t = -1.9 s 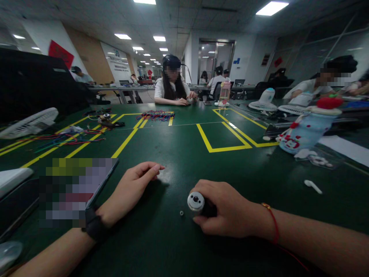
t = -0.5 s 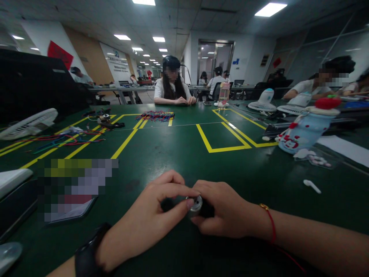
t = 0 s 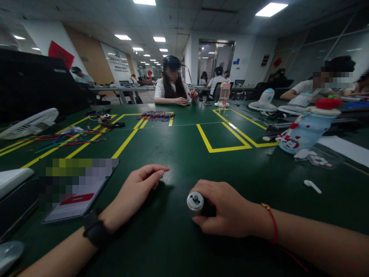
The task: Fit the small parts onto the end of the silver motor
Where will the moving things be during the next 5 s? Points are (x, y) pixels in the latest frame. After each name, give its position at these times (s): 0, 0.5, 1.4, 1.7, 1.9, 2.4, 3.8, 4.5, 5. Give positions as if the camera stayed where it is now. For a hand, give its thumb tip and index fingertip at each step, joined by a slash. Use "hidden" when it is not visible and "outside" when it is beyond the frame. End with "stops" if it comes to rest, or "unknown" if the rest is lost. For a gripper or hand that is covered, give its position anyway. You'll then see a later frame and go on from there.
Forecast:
small metal ring-shaped part: (195, 199) (195, 199) (195, 199) (195, 199) (195, 199) (195, 195) (195, 194) (183, 214) (183, 214)
left hand: (167, 170)/(169, 169) (189, 195)/(194, 188) (179, 194)/(183, 195) (169, 175)/(171, 178) (176, 209)/(180, 197) (190, 194)/(199, 191) (190, 192)/(198, 194) (181, 200)/(187, 201) (176, 202)/(182, 198)

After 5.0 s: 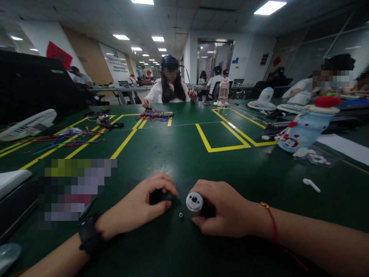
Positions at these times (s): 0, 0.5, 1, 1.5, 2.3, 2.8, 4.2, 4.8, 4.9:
small metal ring-shaped part: (180, 215) (191, 194) (193, 199) (193, 199) (182, 211) (182, 213) (194, 200) stops
left hand: (174, 202)/(179, 199) (187, 195)/(196, 189) (178, 186)/(188, 179) (168, 176)/(172, 174) (180, 213)/(184, 214) (181, 211)/(185, 214) (173, 183)/(182, 174) (180, 194)/(189, 190) (188, 199)/(198, 197)

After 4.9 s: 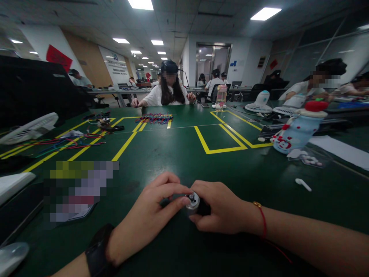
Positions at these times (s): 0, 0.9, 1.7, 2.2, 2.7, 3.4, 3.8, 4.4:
small metal ring-shaped part: (191, 196) (179, 212) (182, 206) (190, 194) (191, 197) (177, 193) (180, 213) (192, 198)
left hand: (186, 196)/(195, 195) (177, 198)/(183, 197) (181, 209)/(183, 209) (187, 195)/(195, 187) (160, 171)/(164, 170) (178, 193)/(181, 193) (181, 216)/(185, 212) (163, 174)/(168, 173)

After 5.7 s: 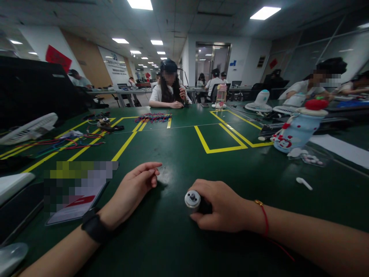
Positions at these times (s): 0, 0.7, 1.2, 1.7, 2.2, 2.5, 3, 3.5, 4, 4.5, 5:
small metal ring-shaped part: (192, 197) (191, 192) (182, 213) (180, 211) (180, 211) (182, 199) (191, 194) (191, 198) (191, 198) (191, 193) (178, 197)
left hand: (159, 171)/(163, 165) (187, 192)/(192, 191) (183, 215)/(185, 215) (160, 169)/(162, 169) (171, 195)/(171, 191) (180, 201)/(183, 203) (187, 195)/(192, 197) (166, 174)/(169, 176) (161, 171)/(161, 172) (187, 190)/(191, 194) (179, 199)/(184, 198)

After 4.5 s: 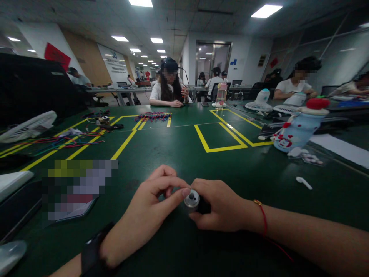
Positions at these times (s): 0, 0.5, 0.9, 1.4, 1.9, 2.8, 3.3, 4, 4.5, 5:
small metal ring-shaped part: (190, 192) (177, 196) (178, 209) (177, 210) (177, 210) (177, 210) (177, 210) (178, 193) (178, 209) (177, 211)
left hand: (186, 189)/(190, 192) (178, 198)/(183, 196) (178, 213)/(185, 209) (156, 166)/(161, 165) (172, 198)/(174, 189) (173, 182)/(178, 179) (159, 168)/(162, 168) (179, 194)/(183, 194) (178, 206)/(182, 203) (162, 177)/(165, 178)

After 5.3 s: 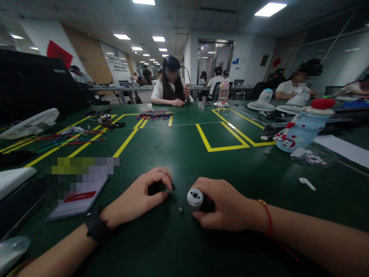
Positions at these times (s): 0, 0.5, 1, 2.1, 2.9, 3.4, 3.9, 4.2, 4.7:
small metal ring-shaped part: (180, 209) (185, 188) (195, 190) (195, 193) (183, 195) (182, 208) (182, 208) (182, 208) (194, 190)
left hand: (169, 192)/(172, 191) (183, 191)/(189, 190) (191, 190)/(201, 189) (167, 174)/(173, 171) (183, 196)/(185, 196) (177, 188)/(182, 187) (166, 169)/(166, 168) (174, 195)/(176, 189) (190, 190)/(197, 187)

